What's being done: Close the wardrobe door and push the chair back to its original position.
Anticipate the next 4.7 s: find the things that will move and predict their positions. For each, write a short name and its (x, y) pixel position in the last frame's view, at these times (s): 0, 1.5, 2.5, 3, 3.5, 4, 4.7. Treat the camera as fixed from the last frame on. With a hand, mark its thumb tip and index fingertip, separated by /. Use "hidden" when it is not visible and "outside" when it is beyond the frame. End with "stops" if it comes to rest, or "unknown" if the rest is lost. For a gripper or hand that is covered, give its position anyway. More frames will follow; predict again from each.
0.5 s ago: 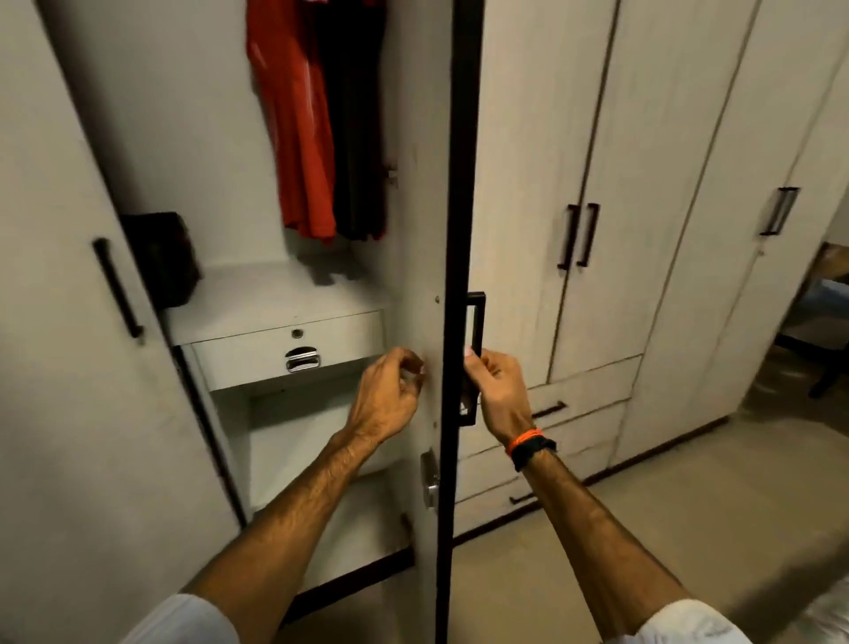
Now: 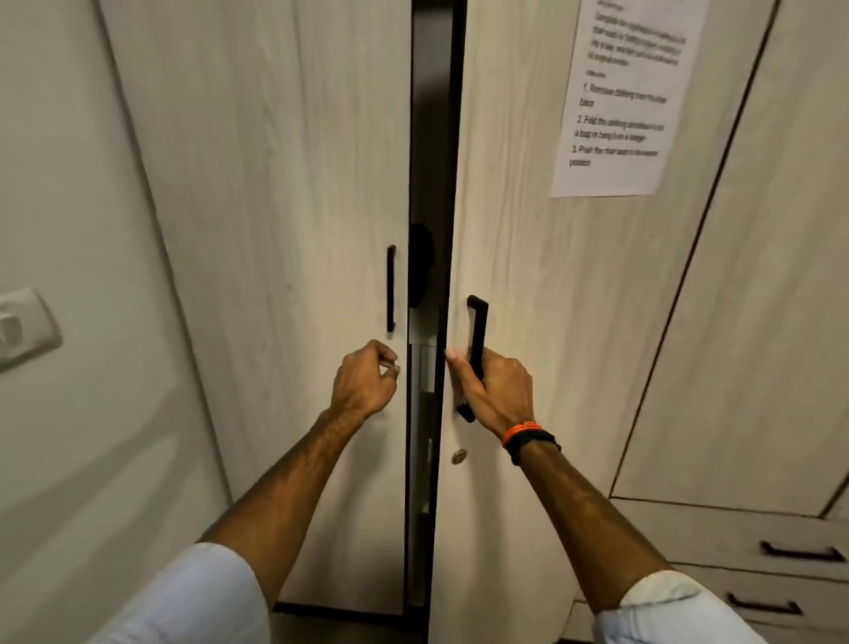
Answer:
light wood wardrobe door with paper notice: (557, 299) (517, 263) (515, 262) (515, 259) (477, 351) hidden hidden
left hand: (397, 367)/(393, 360) (391, 269)/(385, 276) (389, 285)/(389, 281) (389, 306)/(377, 292) (291, 459)/(265, 457) unknown
right hand: (449, 350)/(470, 378) (414, 273)/(433, 259) (406, 295)/(433, 264) (411, 302)/(418, 283) (322, 440)/(315, 425) outside unknown

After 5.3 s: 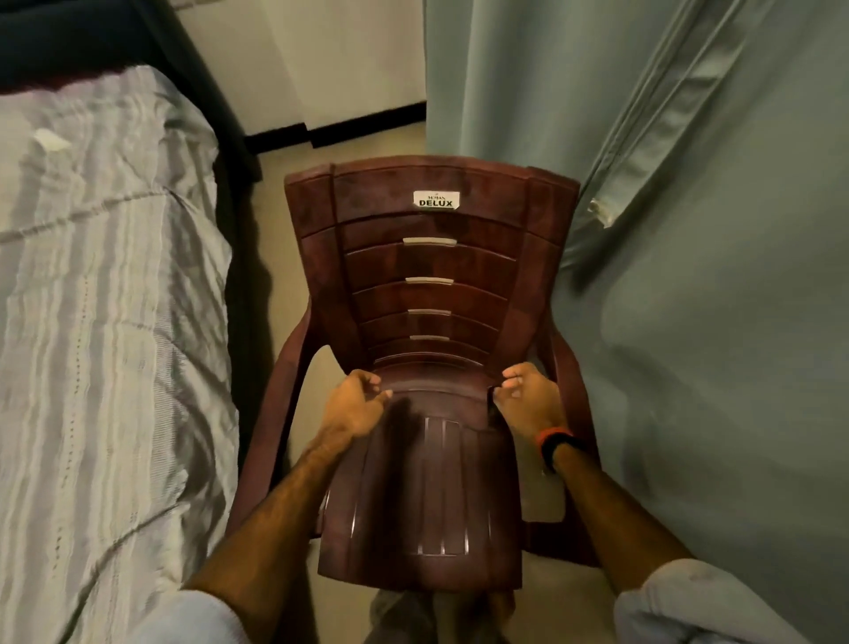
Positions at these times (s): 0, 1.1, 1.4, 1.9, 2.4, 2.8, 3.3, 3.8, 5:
maroon plastic armchair: (427, 372) (422, 364) (392, 324) (342, 216) (305, 129) (292, 94) (291, 70) (297, 95) (297, 95)
left hand: (389, 395)/(377, 386) (336, 334)/(331, 353) (293, 294)/(297, 325) (222, 185)/(226, 217) (185, 80)/(197, 124) (179, 44)/(193, 98) (195, 11)/(200, 50) (216, 49)/(217, 77) (229, 57)/(226, 72)
right hand: (499, 392)/(504, 382) (481, 326)/(499, 342) (444, 272)/(474, 298) (385, 135)/(424, 176) (333, 20)/(376, 75) outside/(349, 34) outside/(340, 21) (313, 11)/(340, 52) (319, 34)/(329, 42)

